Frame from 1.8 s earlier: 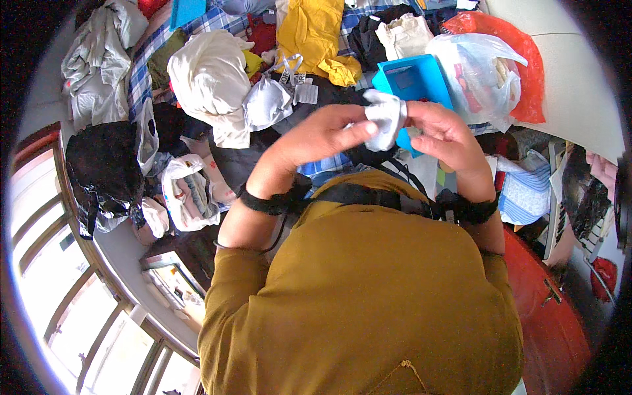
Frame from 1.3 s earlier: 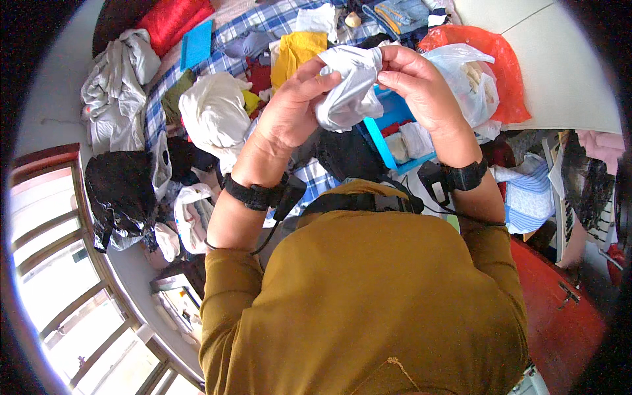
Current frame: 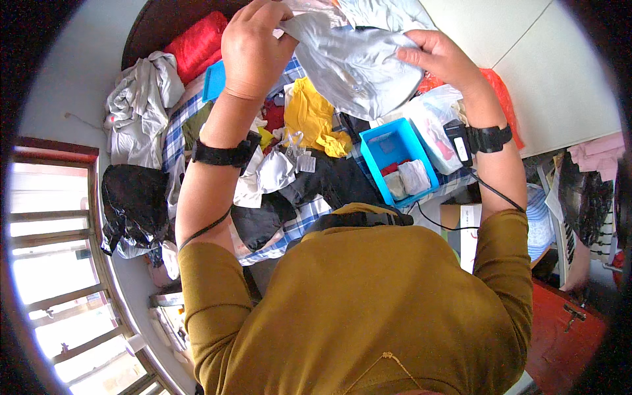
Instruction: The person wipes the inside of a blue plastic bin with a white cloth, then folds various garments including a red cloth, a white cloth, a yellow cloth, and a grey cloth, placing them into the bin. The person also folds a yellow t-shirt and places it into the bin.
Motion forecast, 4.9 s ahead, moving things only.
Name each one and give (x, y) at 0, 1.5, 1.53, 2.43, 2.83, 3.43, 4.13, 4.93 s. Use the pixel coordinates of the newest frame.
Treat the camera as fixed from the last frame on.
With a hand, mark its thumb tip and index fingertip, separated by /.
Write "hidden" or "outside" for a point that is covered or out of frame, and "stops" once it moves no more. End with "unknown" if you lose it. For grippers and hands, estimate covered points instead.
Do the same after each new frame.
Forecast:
light grey underwear: (355, 67) (343, 60) (343, 62) (332, 39) (340, 46) (314, 50) (305, 111) (300, 145)
left hand: (287, 28)/(290, 13) (276, 67)/(269, 69) (277, 74)/(270, 72) (246, 39)/(251, 34) (280, 44)/(282, 40) (241, 55)/(247, 45) (252, 126)/(243, 124) (243, 161)/(247, 154)
right hand: (396, 57)/(392, 56) (422, 22)/(411, 13) (421, 20)/(410, 12) (419, 19)/(411, 8) outside (397, 24)/(390, 17) (358, 79)/(359, 74) (357, 120)/(350, 116)

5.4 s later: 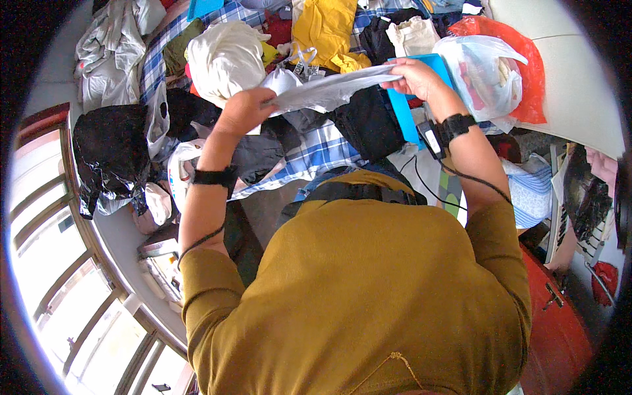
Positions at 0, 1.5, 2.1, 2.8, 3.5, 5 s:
light grey underwear: (331, 89) (325, 102) (317, 105) (341, 73) (382, 95) (407, 91)
left hand: (279, 111)/(273, 101) (287, 132)/(288, 121) (299, 115)/(293, 96) (313, 85)/(316, 91) (364, 97)/(368, 91) (398, 108)/(399, 83)
right hand: (391, 71)/(383, 66) (373, 120)/(370, 115) (334, 110)/(333, 101) (354, 62)/(340, 63) (388, 83)/(375, 78) (411, 102)/(400, 95)

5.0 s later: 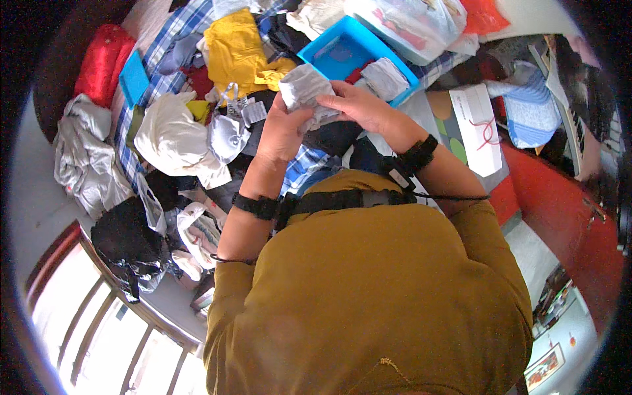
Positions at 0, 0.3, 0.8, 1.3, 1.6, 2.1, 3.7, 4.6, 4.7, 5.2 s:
light grey underwear: (307, 92) (346, 105) (371, 83) (374, 89) stops
yellow underwear: (275, 73) (275, 73) (275, 73) (275, 73) (275, 73) (275, 73) (274, 82) (242, 52) (243, 45) (241, 41)
left hand: (311, 111)/(303, 82) (344, 119)/(342, 95) (306, 114)/(297, 108) (286, 132)/(288, 125) (275, 137)/(277, 133) (278, 87)/(273, 70) (206, 127)/(217, 127) (80, 177)/(95, 116) (103, 128)/(106, 94) (115, 110)/(108, 105)
right hand: (320, 99)/(314, 92) (355, 110)/(349, 105) (386, 88)/(382, 79) (388, 93)/(388, 79) (383, 102)/(382, 98) (398, 93)/(400, 88) (299, 9)/(295, 9) outside outside outside

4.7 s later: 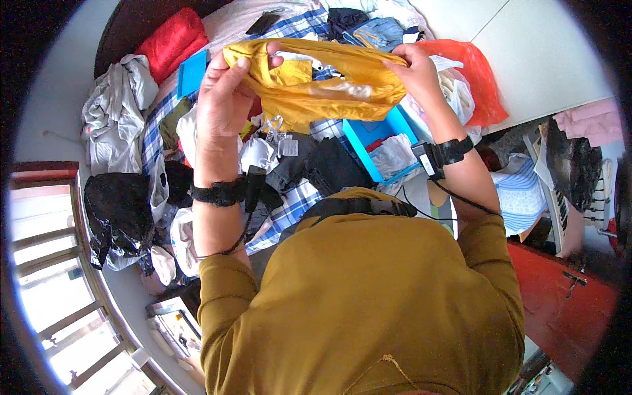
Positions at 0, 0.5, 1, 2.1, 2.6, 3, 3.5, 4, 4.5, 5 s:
yellow underwear: (321, 81) (318, 79) (306, 76) (310, 69) (301, 83) (289, 102) (289, 157) (291, 164) stops
left hand: (238, 60)/(254, 44) (224, 65)/(221, 58) (282, 22)/(288, 15) (233, 73)/(243, 64) (234, 103)/(234, 99) (217, 100)/(227, 95) (251, 182)/(249, 172) (256, 190)/(254, 183) (255, 185)/(253, 184) (255, 173)/(251, 172)
right hand: (390, 64)/(391, 55) (403, 54)/(409, 47) (346, 111)/(343, 90) (395, 30)/(383, 27) (377, 48)/(369, 44) (349, 73)/(341, 71) (337, 173)/(332, 172) (308, 144)/(310, 150) (309, 132)/(310, 137) (305, 137)/(310, 128)

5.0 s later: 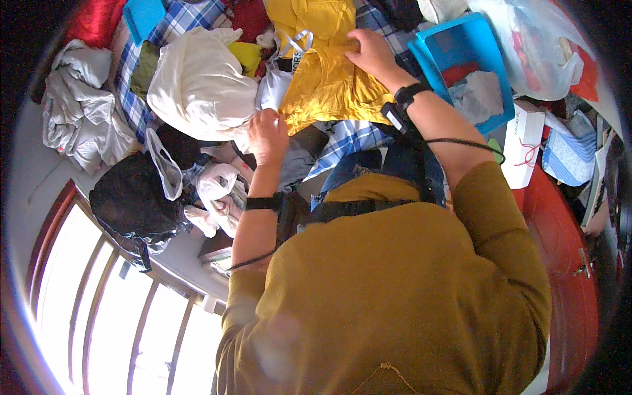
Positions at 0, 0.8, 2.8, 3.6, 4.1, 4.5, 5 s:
yellow underwear: (334, 89) (339, 95) (336, 100) (322, 102) (322, 101) (321, 101) (328, 97)
left hand: (286, 119)/(279, 118) (307, 79)/(334, 81) (363, 100)/(358, 86) (345, 94)/(342, 85) (320, 110)/(313, 98) (296, 114)/(273, 108) (305, 112)/(296, 108)
right hand: (348, 51)/(353, 36) (344, 106)/(339, 100) (390, 100)/(399, 91) (358, 111)/(353, 92) (350, 108)/(346, 92) (345, 104)/(339, 95) (333, 100)/(323, 99)

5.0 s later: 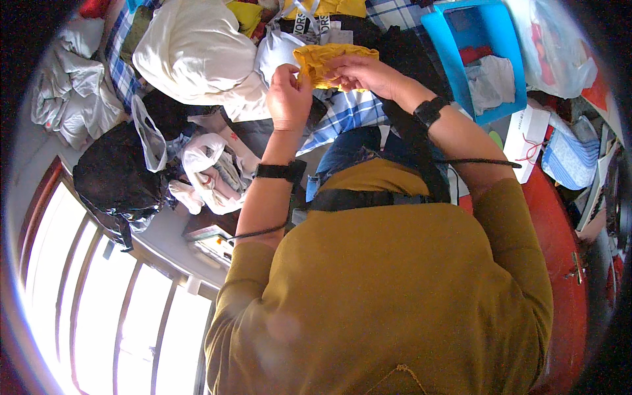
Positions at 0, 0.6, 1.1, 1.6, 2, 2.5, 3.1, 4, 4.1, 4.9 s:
yellow underwear: (331, 63) (340, 66) (333, 69) (348, 61) (358, 64) (361, 67) (359, 90) (498, 78) (496, 77) (500, 67)
left hand: (304, 77)/(295, 72) (339, 77)/(336, 70) (325, 74)/(307, 66) (337, 69)/(324, 63) (362, 72)/(357, 63) (362, 83)/(342, 75) (351, 97)/(347, 86) (491, 61)/(485, 48) (488, 60)/(481, 48) (502, 100)/(496, 93)
right hand: (337, 67)/(326, 65) (332, 60)/(331, 59) (348, 64)/(346, 55) (344, 57)/(335, 68) (361, 61)/(360, 59) (371, 59)/(376, 47) (373, 87)/(366, 65) (511, 96)/(520, 91) (513, 98)/(521, 92) (492, 84)/(492, 77)

